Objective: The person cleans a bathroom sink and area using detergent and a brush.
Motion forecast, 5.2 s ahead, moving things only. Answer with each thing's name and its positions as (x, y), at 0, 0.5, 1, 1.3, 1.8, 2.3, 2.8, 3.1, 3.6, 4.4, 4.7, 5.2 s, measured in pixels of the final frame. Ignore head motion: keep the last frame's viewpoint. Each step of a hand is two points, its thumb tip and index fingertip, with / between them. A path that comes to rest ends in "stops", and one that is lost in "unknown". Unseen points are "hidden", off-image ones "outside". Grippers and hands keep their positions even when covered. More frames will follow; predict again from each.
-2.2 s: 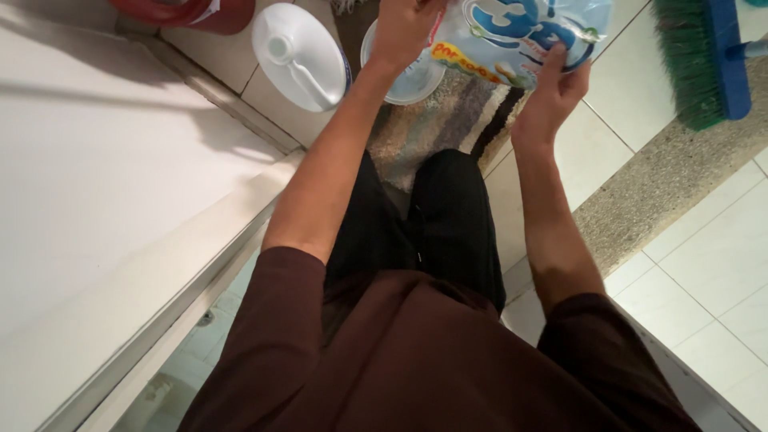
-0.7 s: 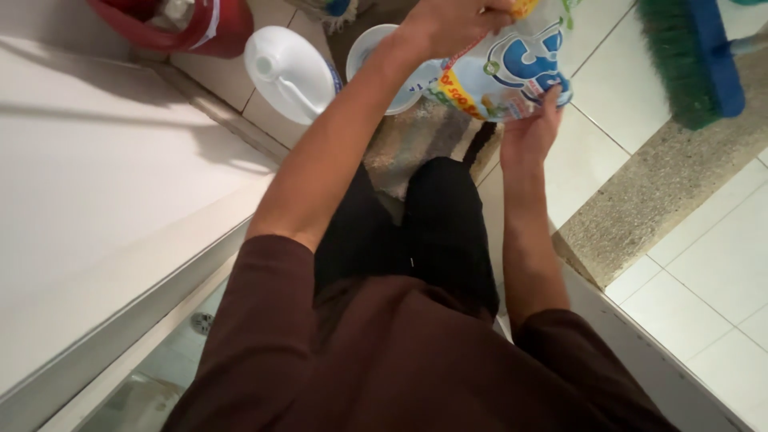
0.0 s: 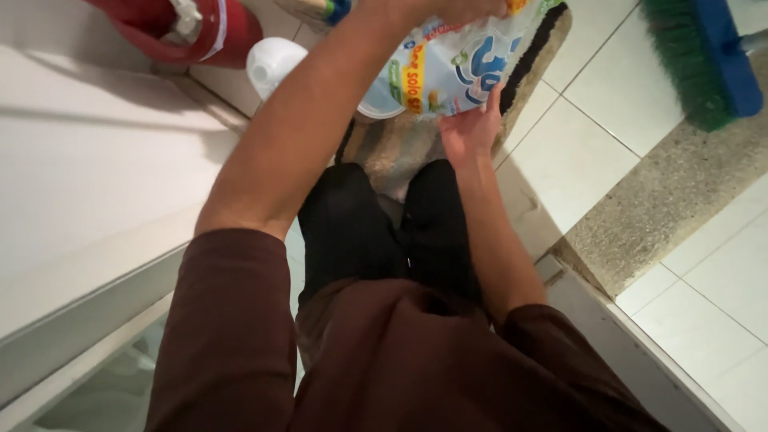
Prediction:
light blue detergent bag: (456, 60) (370, 4) outside outside outside (206, 4) (213, 9) (288, 171) stops
round translucent plastic tub: (378, 96) (378, 96) (378, 96) (378, 96) (378, 96) (378, 96) (378, 96) (378, 96) (378, 96) (440, 151) (529, 199) (594, 208)
right hand: (501, 81)/(468, 67) (408, 42)/(376, 29) (209, 54)/(220, 21) (183, 60)/(203, 35) (162, 59)/(168, 69) (190, 82)/(187, 84) (235, 65)/(245, 66) (243, 98)/(254, 86) (371, 104)/(386, 102) (460, 200)/(482, 179) (545, 279)/(583, 255) (641, 299)/(681, 264)

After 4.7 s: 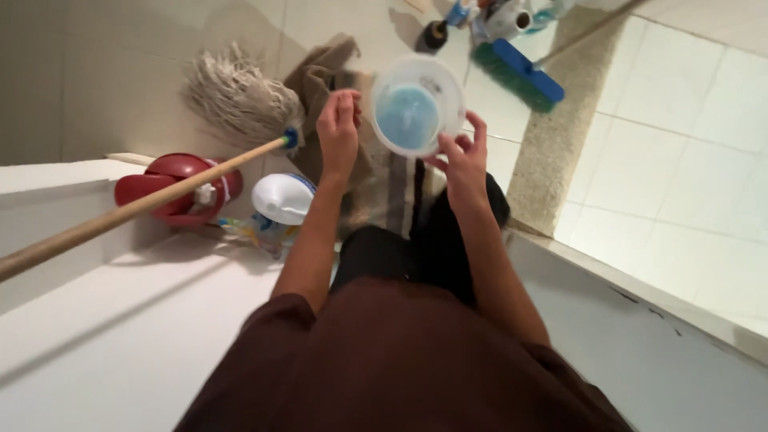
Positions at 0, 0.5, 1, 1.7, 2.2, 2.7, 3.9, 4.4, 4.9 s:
round translucent plastic tub: (416, 106) (543, 80) outside outside outside outside outside (503, 310) (405, 397)
left hand: (346, 94)/(359, 98) (415, 108)/(419, 99) (460, 17)/(469, 5) outside outside outside (507, 152)/(507, 140) (415, 268)/(408, 260) (379, 317)/(369, 306)
right hand: (442, 136)/(463, 112) (507, 108)/(520, 75) outside outside outside outside outside (453, 157)/(415, 143) (392, 217)/(351, 203)

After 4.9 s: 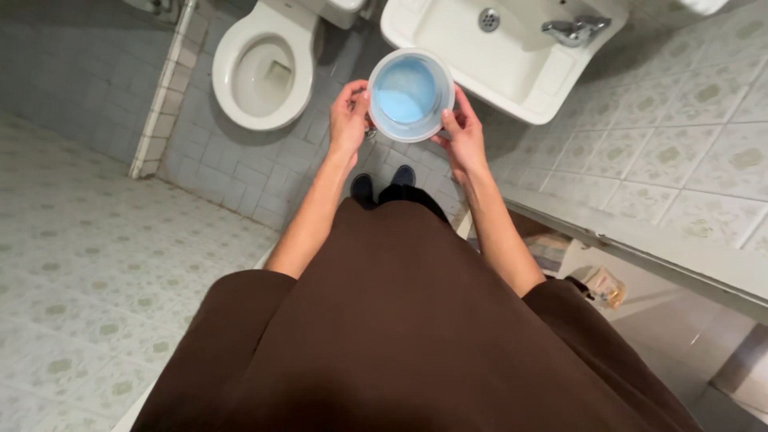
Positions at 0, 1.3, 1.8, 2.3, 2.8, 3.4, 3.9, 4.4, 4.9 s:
round translucent plastic tub: (410, 95) (409, 87) (406, 92) (402, 90) (411, 94) (413, 100) (410, 99) (379, 115) (386, 105)
left hand: (366, 92)/(372, 86) (366, 93)/(368, 85) (362, 94)/(366, 86) (358, 87)/(361, 80) (369, 90)/(373, 83) (371, 95)/(376, 90) (369, 106)/(370, 100) (339, 124)/(341, 119) (347, 117)/(347, 111)
right hand: (444, 110)/(451, 85) (444, 96)/(450, 68) (441, 105)/(451, 76) (435, 106)/(444, 78) (443, 109)/(450, 84) (444, 114)/(448, 92) (444, 105)/(448, 82) (411, 119)/(411, 95) (420, 109)/(422, 82)

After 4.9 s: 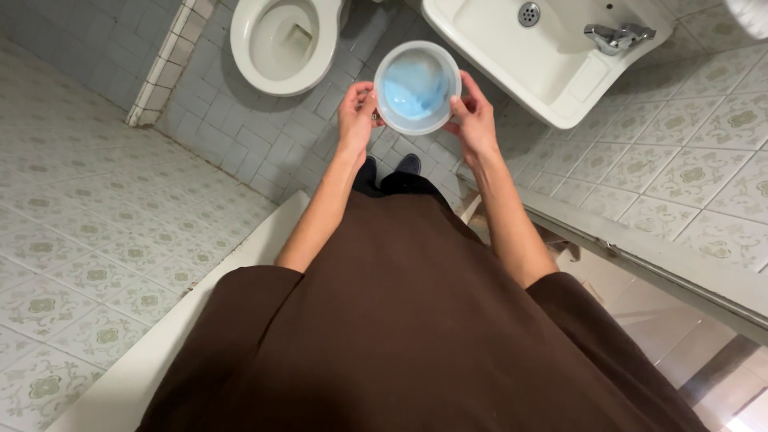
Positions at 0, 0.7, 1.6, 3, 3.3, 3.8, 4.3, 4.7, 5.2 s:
round translucent plastic tub: (418, 88) (410, 87) (421, 94) outside outside outside outside outside outside
chrome faucet with lever: (617, 37) (617, 37) (617, 37) (617, 37) (617, 37) (648, 19) (675, 2) outside outside
left hand: (375, 93)/(376, 87) (369, 99)/(369, 94) (375, 95)/(381, 94) outside outside outside outside outside outside
right hand: (451, 97)/(458, 70) (445, 89)/(447, 63) (454, 105)/(460, 79) (653, 32)/(649, 23) (711, 5)/outside outside outside (671, 28)/(658, 30) (647, 16)/(637, 27)

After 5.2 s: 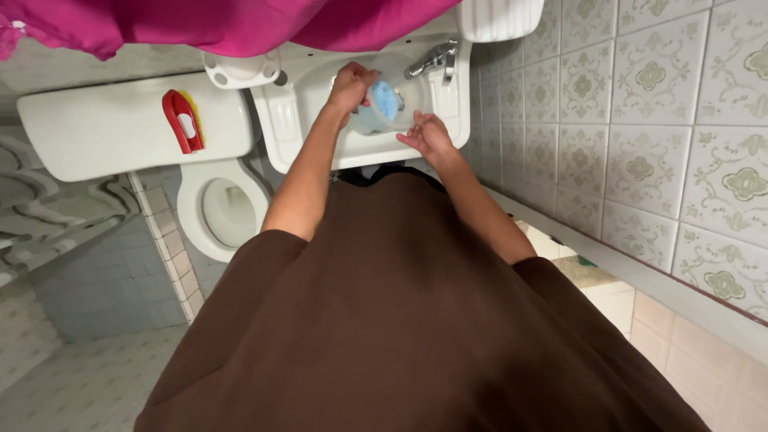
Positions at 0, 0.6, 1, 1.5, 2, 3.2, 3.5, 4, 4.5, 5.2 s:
round translucent plastic tub: (397, 96) (389, 90) (386, 95) (363, 102) (360, 108) (375, 91) (378, 91) (394, 88) stops
chrome faucet with lever: (437, 59) (437, 59) (437, 59) (437, 59) (437, 59) (437, 59) (437, 59) (437, 59) (437, 59) (419, 60)
left hand: (377, 72)/(372, 78) (385, 113)/(382, 122) (371, 101)/(367, 111) (345, 111)/(345, 122) (332, 128)/(329, 136) (365, 121)/(364, 117) (372, 121)/(371, 117) (373, 111)/(378, 113) (379, 93)/(371, 113) (378, 94)/(371, 111)
right hand: (415, 109)/(416, 119) (395, 110)/(393, 118) (400, 109)/(397, 128) (402, 114)/(397, 125) (395, 113)/(394, 115) (403, 107)/(408, 113) (408, 106)/(412, 112) (418, 106)/(418, 110) (415, 106)/(416, 112) (431, 67)/(426, 68)

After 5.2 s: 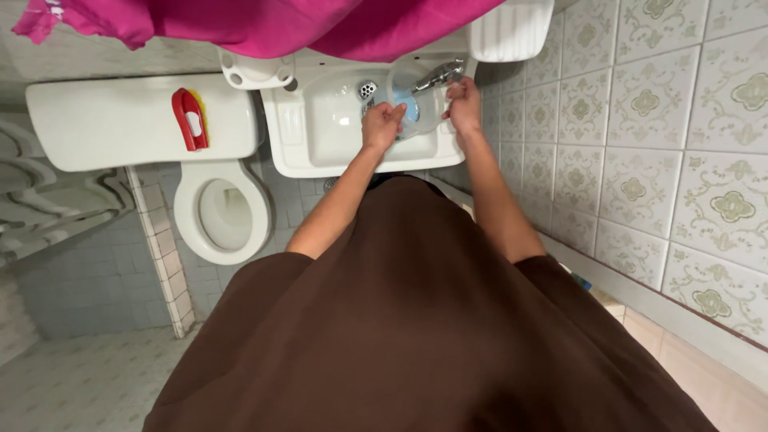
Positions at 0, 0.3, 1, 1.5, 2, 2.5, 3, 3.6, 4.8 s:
round translucent plastic tub: (416, 101) (416, 103) (416, 104) (417, 101) (413, 101) (413, 105) (411, 107) (396, 108) (380, 105)
left hand: (404, 107)/(396, 124) (404, 108)/(396, 125) (403, 106)/(396, 124) (402, 106)/(395, 125) (401, 105)/(393, 123) (402, 106)/(393, 125) (401, 107)/(392, 127) (382, 114)/(379, 131) (362, 128)/(366, 134)
right hand: (455, 83)/(450, 84) (461, 86)/(454, 81) (462, 83)/(455, 80) (465, 89)/(463, 84) (472, 91)/(470, 83) (475, 96)/(469, 82) (447, 98)/(446, 89) (444, 117)/(440, 108) (412, 117)/(413, 115)

